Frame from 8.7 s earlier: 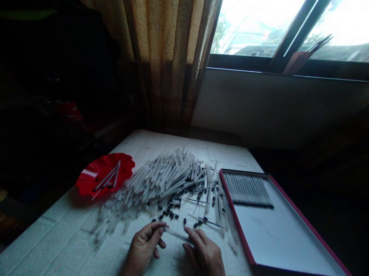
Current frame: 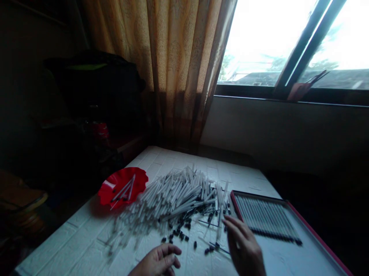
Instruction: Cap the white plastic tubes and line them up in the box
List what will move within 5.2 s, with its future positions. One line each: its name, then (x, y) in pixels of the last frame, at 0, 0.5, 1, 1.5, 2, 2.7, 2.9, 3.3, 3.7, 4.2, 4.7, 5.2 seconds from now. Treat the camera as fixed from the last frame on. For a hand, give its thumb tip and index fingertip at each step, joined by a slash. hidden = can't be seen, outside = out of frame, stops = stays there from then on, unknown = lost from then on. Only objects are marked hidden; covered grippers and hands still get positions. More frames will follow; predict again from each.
white plastic pen tube: hidden hidden hidden (175, 238) (175, 237) (174, 239) (174, 240) (180, 242) (182, 249) (175, 242) (178, 243) (179, 244)
thin dark ink refill: hidden hidden hidden hidden (210, 216) (201, 227) (202, 229) (190, 236) hidden hidden hidden hidden
small black cap: (195, 245) (195, 245) (195, 245) (195, 245) (195, 245) (195, 245) (195, 245) (195, 245) (196, 243) (198, 240) (199, 236) (195, 238)
left hand: (177, 258)/(179, 255) (162, 221)/(167, 219) (160, 223)/(164, 220) (162, 248)/(167, 242) (161, 247)/(166, 240) (161, 249)/(166, 242) (162, 249)/(166, 243) (165, 254)/(169, 246) (167, 261)/(172, 251) (165, 255)/(169, 246) (166, 256)/(171, 248) (167, 257)/(172, 248)
right hand: (230, 231)/(223, 221) (207, 249)/(199, 241) (208, 247)/(199, 239) (203, 225)/(196, 217) (217, 215)/(214, 210) (223, 220)/(221, 218) (223, 219)/(221, 218) (206, 229)/(200, 227) (200, 245)/(192, 236) (201, 245)/(196, 243) (203, 233)/(199, 231) (198, 238)/(193, 235)

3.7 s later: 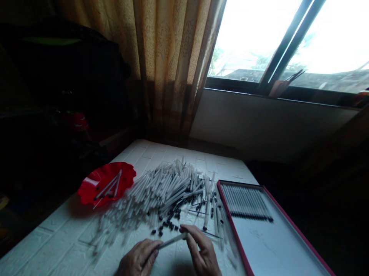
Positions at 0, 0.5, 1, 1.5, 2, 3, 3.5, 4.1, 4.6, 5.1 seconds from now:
white plastic pen tube: (172, 241) (165, 235) (167, 235) (169, 236) (172, 240) (174, 245) stops
small black cap: (185, 232) (187, 229) (188, 226) (185, 228) (188, 234) (189, 242) (191, 248) (190, 243) (192, 249) (191, 246)
right hand: (189, 235)/(181, 227) (190, 234)/(185, 232) (192, 223)/(188, 221) (187, 228)/(183, 226) (190, 237)/(186, 234) (194, 245)/(189, 242) (193, 245)/(193, 258) (196, 247)/(192, 243) (195, 248)/(193, 257) (195, 250)/(193, 249)

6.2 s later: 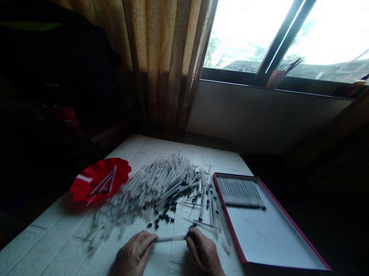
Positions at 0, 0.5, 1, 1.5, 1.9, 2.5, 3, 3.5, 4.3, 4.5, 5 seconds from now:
white plastic pen tube: (171, 238) (170, 238) (171, 238) (171, 238) (171, 238) (172, 240) (172, 237) (179, 231) (181, 222) (183, 226) (183, 227)
left hand: (154, 248)/(159, 237) (155, 248)/(159, 238) (154, 248)/(158, 239) (155, 246)/(158, 239) (156, 245)/(158, 239) (155, 243)/(158, 239) (154, 238)/(160, 234) (100, 236)/(99, 234) (127, 238)/(132, 229) (160, 231)/(165, 223) (165, 233)/(169, 226)
right hand: (190, 239)/(187, 240) (190, 240)/(187, 239) (190, 241)/(186, 237) (191, 237)/(186, 236) (190, 239)/(186, 239) (188, 237)/(190, 250) (188, 240)/(183, 236) (195, 232)/(192, 228) (197, 228)/(192, 224) (202, 226)/(196, 224) (201, 225)/(196, 227)

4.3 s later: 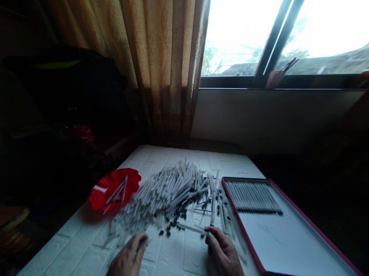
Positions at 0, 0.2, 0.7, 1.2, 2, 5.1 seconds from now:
white plastic pen tube: (193, 228) (194, 232) (194, 234) (195, 234) (197, 251) (279, 200)
left hand: (142, 245)/(145, 236) (172, 237)/(176, 230) (177, 240)/(180, 233) (178, 239)/(181, 232) (185, 249)/(188, 246) unknown
right hand: (209, 235)/(204, 231) (213, 232)/(208, 231) (212, 231)/(208, 234) (213, 230)/(209, 234) (211, 257)/(205, 252) (282, 203)/(275, 197)

